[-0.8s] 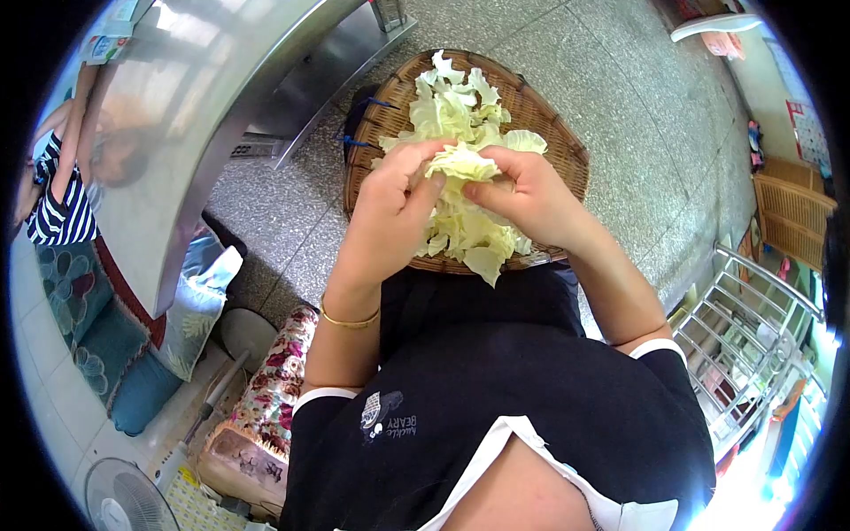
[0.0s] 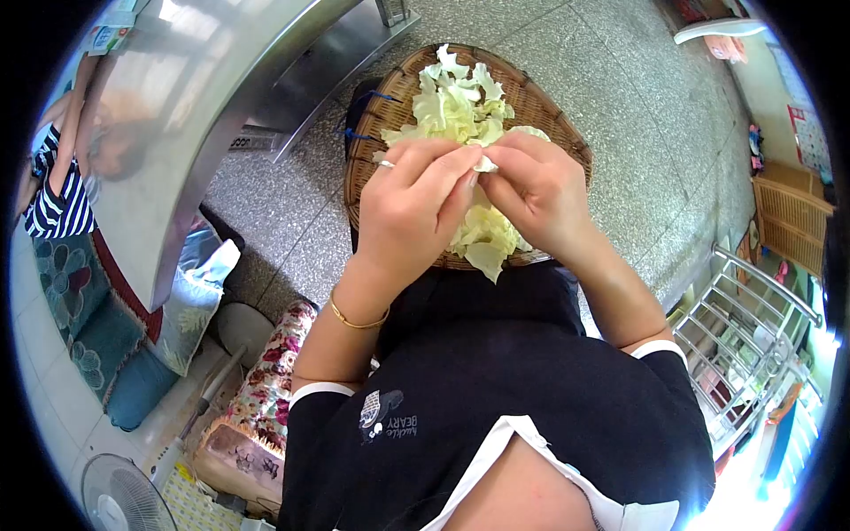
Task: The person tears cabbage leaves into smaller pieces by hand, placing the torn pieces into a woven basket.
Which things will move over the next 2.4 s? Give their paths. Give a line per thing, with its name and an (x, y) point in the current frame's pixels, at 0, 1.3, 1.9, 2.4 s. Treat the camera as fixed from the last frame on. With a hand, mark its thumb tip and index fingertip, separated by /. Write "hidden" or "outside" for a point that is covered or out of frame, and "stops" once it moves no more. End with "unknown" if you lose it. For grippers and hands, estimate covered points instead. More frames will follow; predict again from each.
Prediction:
pale green cabbage chunk: (483, 165) (495, 164) (527, 190) (587, 176)
left hand: (467, 170)/(469, 145) (476, 154)/(477, 143) (381, 147)/(388, 142) (433, 178)/(433, 154)
right hand: (485, 174)/(484, 159) (480, 189)/(486, 174) (523, 208)/(522, 182) (583, 130)/(550, 138)

